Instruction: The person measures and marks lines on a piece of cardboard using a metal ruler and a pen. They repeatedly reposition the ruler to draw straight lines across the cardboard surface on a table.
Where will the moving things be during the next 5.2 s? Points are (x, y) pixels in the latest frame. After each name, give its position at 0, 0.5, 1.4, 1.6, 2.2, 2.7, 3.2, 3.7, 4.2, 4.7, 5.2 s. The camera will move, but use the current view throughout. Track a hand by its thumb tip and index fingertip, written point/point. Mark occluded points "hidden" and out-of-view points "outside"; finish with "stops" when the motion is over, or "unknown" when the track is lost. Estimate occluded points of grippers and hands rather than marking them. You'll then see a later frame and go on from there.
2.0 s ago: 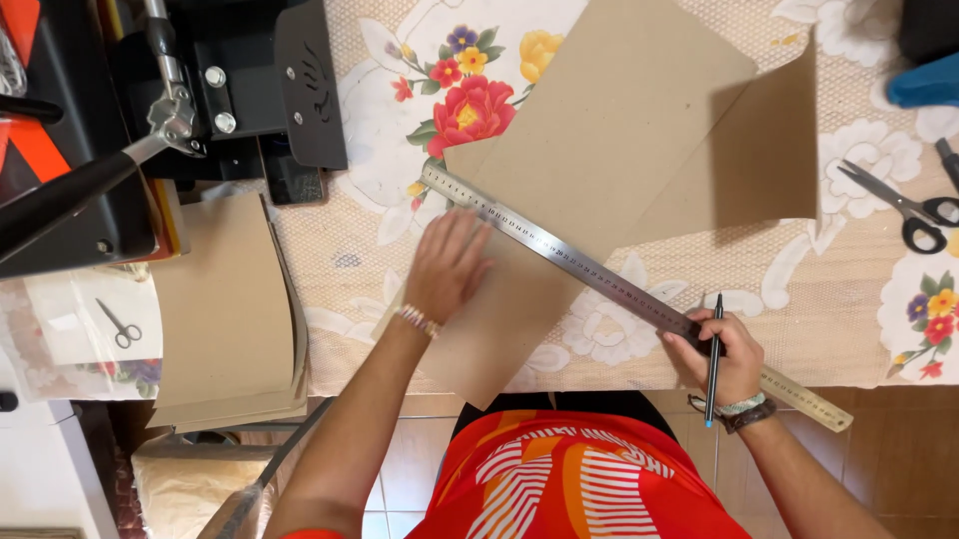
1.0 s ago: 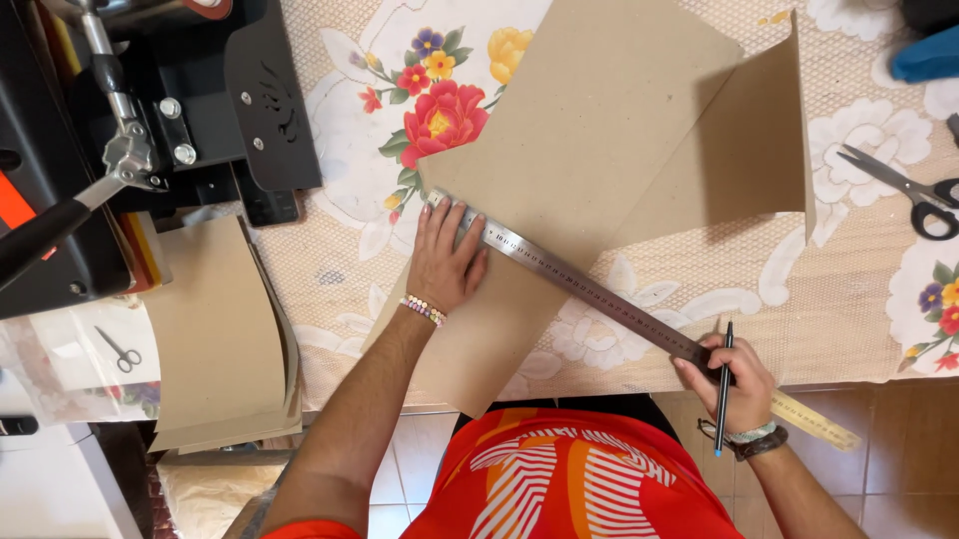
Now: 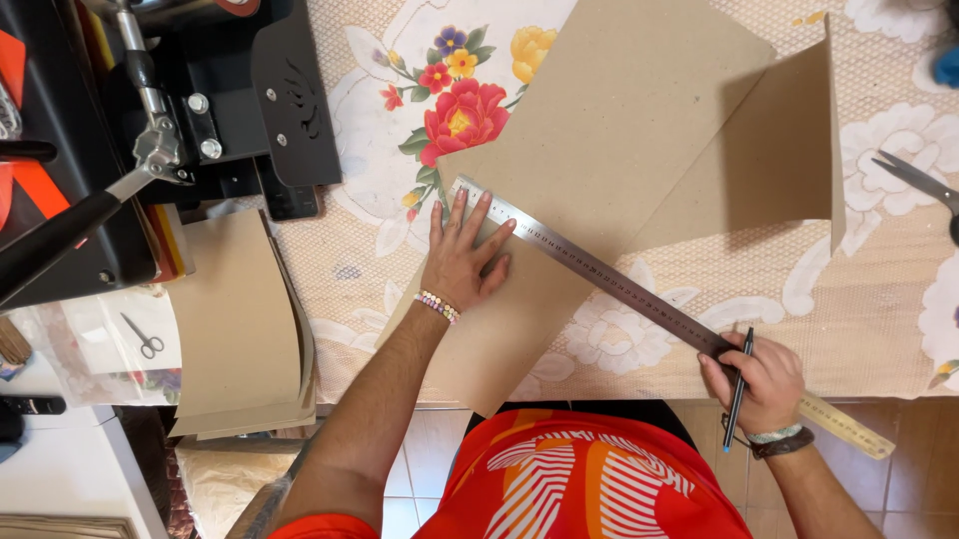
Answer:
long metal ruler: (670, 316) (664, 313) (668, 316) (668, 317) (667, 315) (665, 312) (659, 313) (653, 311) (652, 313) (637, 306) (655, 311)
black pen with blue end: (739, 391) (624, 316) (623, 318) (624, 316) (620, 317) (632, 311) (523, 168) (509, 185) (519, 187) (610, 237) (657, 270)
left hand: (505, 257)/(514, 223) (507, 254)/(518, 223) (506, 251)/(519, 222) (507, 250)/(519, 222) (504, 253)/(518, 220) (523, 281)/(544, 239) (522, 281)/(531, 247) (520, 281)/(524, 251) (520, 282)/(524, 250) (520, 282)/(540, 242) (521, 280)/(540, 240)
right hand: (704, 356)/(723, 359) (600, 284)/(613, 289) (603, 284)/(610, 289) (602, 284)/(611, 288) (603, 284)/(610, 289) (610, 282)/(615, 270) (494, 178)/(488, 175) (486, 185)/(481, 177) (496, 191)/(492, 186) (578, 240)/(575, 233) (625, 270)/(620, 259)

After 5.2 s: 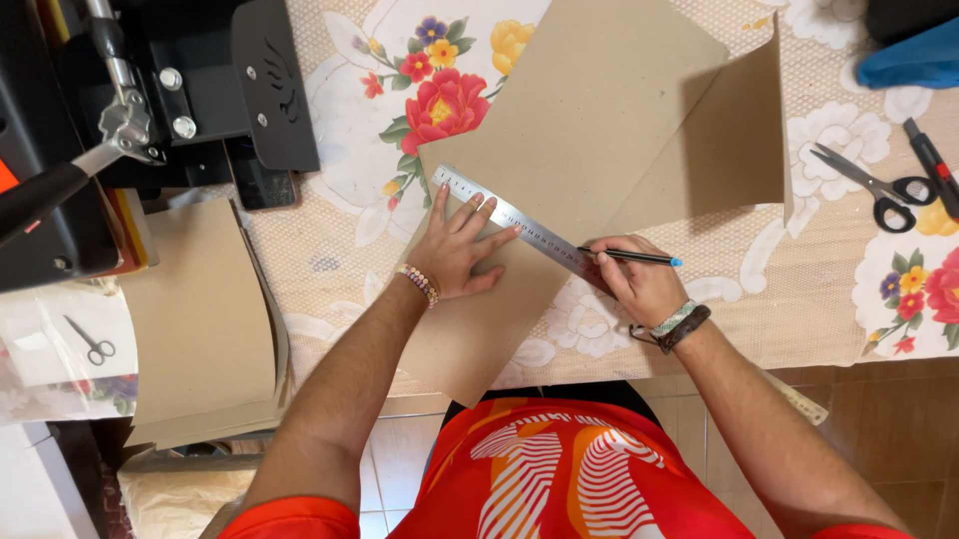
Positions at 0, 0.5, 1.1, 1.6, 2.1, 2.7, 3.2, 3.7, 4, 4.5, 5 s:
long metal ruler: (626, 295) (628, 299) (620, 293) (671, 260) (816, 137) (615, 205) (656, 224) stops
black pen with blue end: (629, 255) (627, 287) (613, 279) (698, 310) (831, 273) (617, 217) (629, 206) (638, 223) (656, 234) stops
flat rectangular cardboard sheet: (545, 183) (545, 183) (523, 201) (471, 138) (236, 276) (424, 277) (416, 270) stops
left hand: (499, 271)/(517, 231) (495, 269)/(501, 221) (420, 266)/(420, 250) (404, 293)/(399, 263) (543, 367)/(545, 396) (544, 250)/(566, 252) (562, 147)/(519, 92) (573, 145)/(529, 79) (577, 153)/(527, 80) stops
right hand: (600, 255)/(595, 245) (605, 278)/(611, 272) (594, 286)/(610, 275) (681, 287)/(700, 307) (787, 252)/(837, 264) (606, 206)/(614, 213) (604, 201)/(625, 207) (620, 208)/(634, 221) (639, 221)/(649, 235) stops

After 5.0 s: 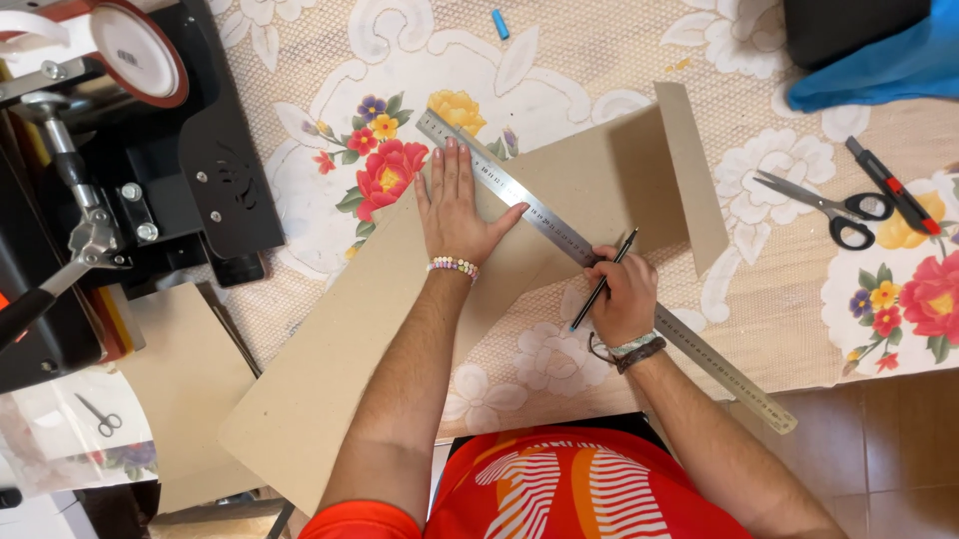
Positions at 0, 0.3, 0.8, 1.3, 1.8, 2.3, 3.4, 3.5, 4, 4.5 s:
long metal ruler: (604, 271) (606, 269) (607, 272) (603, 268) (585, 254) (586, 254) (599, 266) (600, 267) (614, 276) (589, 255)
black pen with blue end: (604, 280) (602, 280) (601, 281) (574, 248) (493, 132) (490, 133) (624, 232) (627, 232) (598, 273) (507, 359)
left hand: (525, 207)/(464, 146) (524, 208)/(464, 149) (524, 208)/(465, 147) (525, 207)/(463, 146) (513, 216)/(462, 145) (516, 217)/(460, 146) (525, 204)/(463, 144) (525, 206)/(462, 144) (467, 201)/(446, 172) (489, 369)/(489, 351)
right hand: (588, 267)/(597, 277) (585, 269)/(595, 276) (585, 270)/(595, 278) (550, 225)/(540, 204) (474, 132)/(469, 127) (474, 132)/(466, 128) (596, 231)/(590, 227) (599, 233)/(592, 229) (590, 310)/(598, 279) (524, 373)/(536, 367)

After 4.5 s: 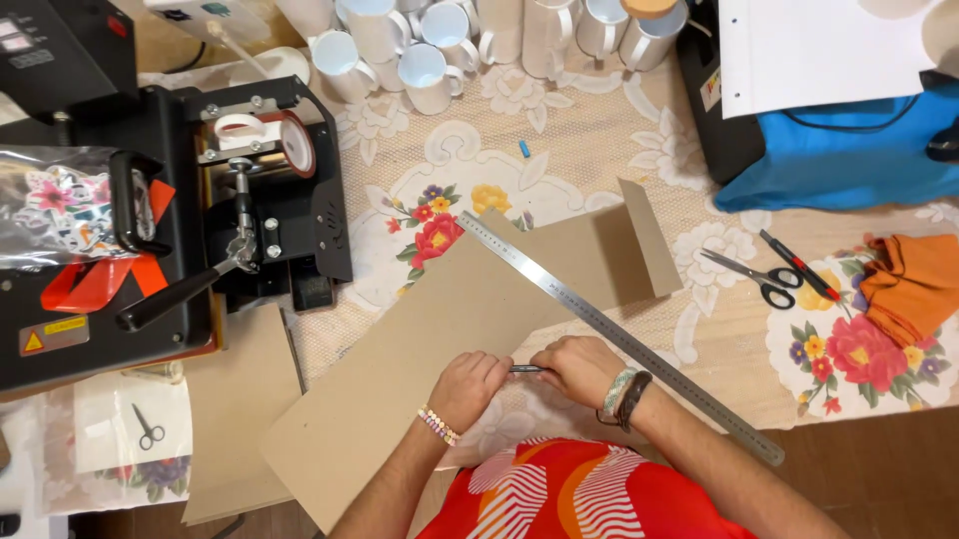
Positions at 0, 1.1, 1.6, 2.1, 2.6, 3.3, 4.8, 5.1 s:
black pen with blue end: (524, 368) (543, 337) (589, 166) (561, 193) (562, 214) (638, 283) (832, 274) (823, 257)
small blue pen cap: (524, 148) (524, 148) (506, 165) (477, 190) (472, 214) (539, 275) (809, 238) (807, 228)
flat rectangular cardboard sheet: (417, 371) (417, 371) (417, 371) (417, 371) (417, 371) (417, 371) (406, 377) (411, 390)
red and black utility knife: (800, 266) (800, 266) (800, 266) (800, 266) (800, 266) (800, 266) (775, 253) (782, 262)
left hand: (510, 377)/(510, 364) (461, 217)/(485, 187) (516, 159)/(517, 160) (466, 189)/(474, 191) (460, 213)/(472, 213) (537, 280)/(530, 276) (518, 352)/(493, 301) (521, 357)/(492, 312)
right hand: (538, 377)/(547, 375) (538, 346)/(539, 335) (590, 167)/(589, 163) (572, 192)/(583, 190) (578, 209)/(585, 213) (624, 286)/(632, 291) (781, 263)/(782, 256) (772, 263)/(777, 250)

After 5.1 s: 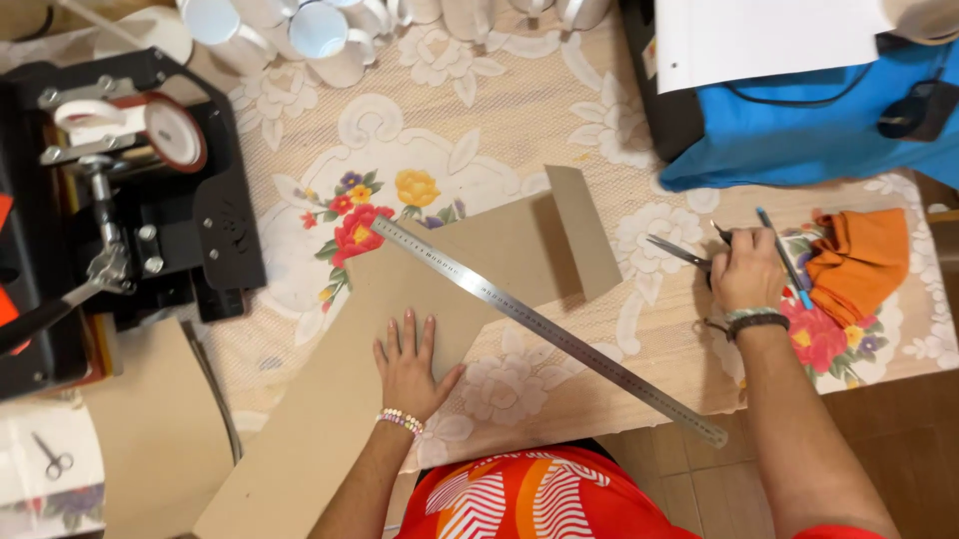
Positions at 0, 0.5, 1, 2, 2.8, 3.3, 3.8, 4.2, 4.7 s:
long metal ruler: (545, 328) (544, 334) (548, 329) (561, 324) (561, 326) (563, 324) (562, 322) (545, 318) (583, 245)
flat rectangular cardboard sheet: (348, 404) (385, 415) (376, 400) (387, 390) (387, 390) (387, 390) (387, 390) (394, 402) (392, 406)
red and black utility knife: (737, 252) (597, 340) (590, 334) (604, 334) (603, 337) (602, 339) (595, 329) (590, 329) (639, 269)
left hand: (464, 365)/(431, 317) (472, 386)/(431, 339) (461, 310)/(446, 273) (455, 288)/(395, 255) (464, 287)/(394, 254) (465, 286)/(394, 255) (456, 287)/(389, 253) (348, 418)/(312, 405) (349, 416)/(321, 407)
right hand: (727, 253)/(733, 238) (535, 350)/(532, 324) (541, 344)/(541, 315) (549, 336)/(552, 310) (551, 334)/(552, 310) (551, 335)/(553, 310) (549, 333)/(556, 311) (535, 325)/(532, 306) (559, 268)/(594, 259)

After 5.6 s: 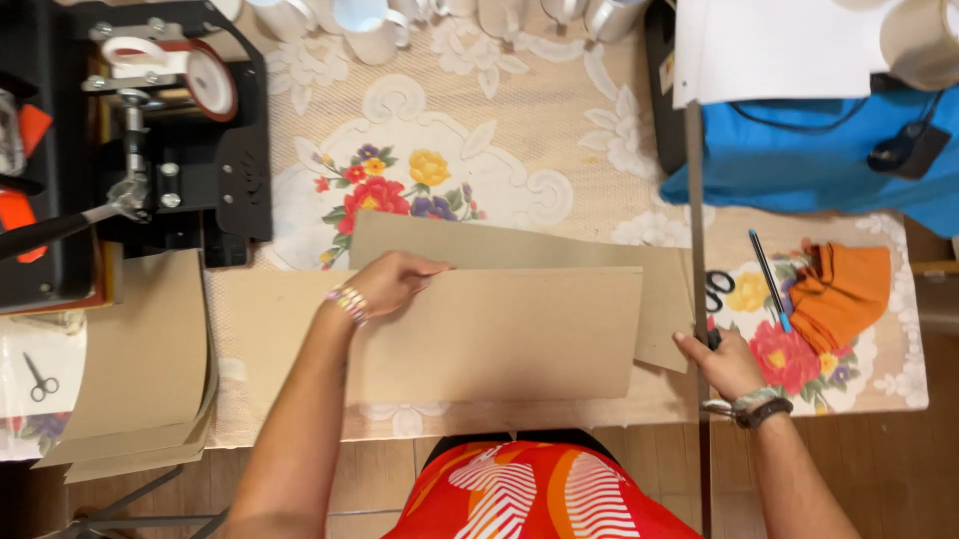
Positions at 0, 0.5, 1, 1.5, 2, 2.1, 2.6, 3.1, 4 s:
long metal ruler: (700, 307) (696, 321) (691, 321) (693, 285) (686, 311) (687, 300) (564, 298) (531, 288) (515, 277)
flat rectangular cardboard sheet: (427, 335) (486, 325) (494, 317) (491, 309) stops
cardboard sheet with folded flap: (539, 258) (521, 245) stops
red and black utility knife: (713, 338) (708, 338) (704, 328) (708, 300) (695, 312) (698, 310) (585, 293) (558, 286) (698, 365)
left hand: (430, 285)/(455, 270) (483, 270)/(507, 262) (490, 265)/(522, 264) (499, 265)/(524, 262) (511, 264)/(501, 220) (486, 255)/(448, 217) (407, 246)/(364, 223) (432, 241)/(378, 218) (469, 257)/(403, 222)
right hand: (671, 340)/(690, 367) (673, 335)/(687, 362) (678, 330)/(683, 346) (681, 303)/(691, 328) (671, 309)/(691, 318) (671, 316)/(702, 320) (512, 297)/(527, 268) (492, 292)/(505, 257) (680, 361)/(688, 341)

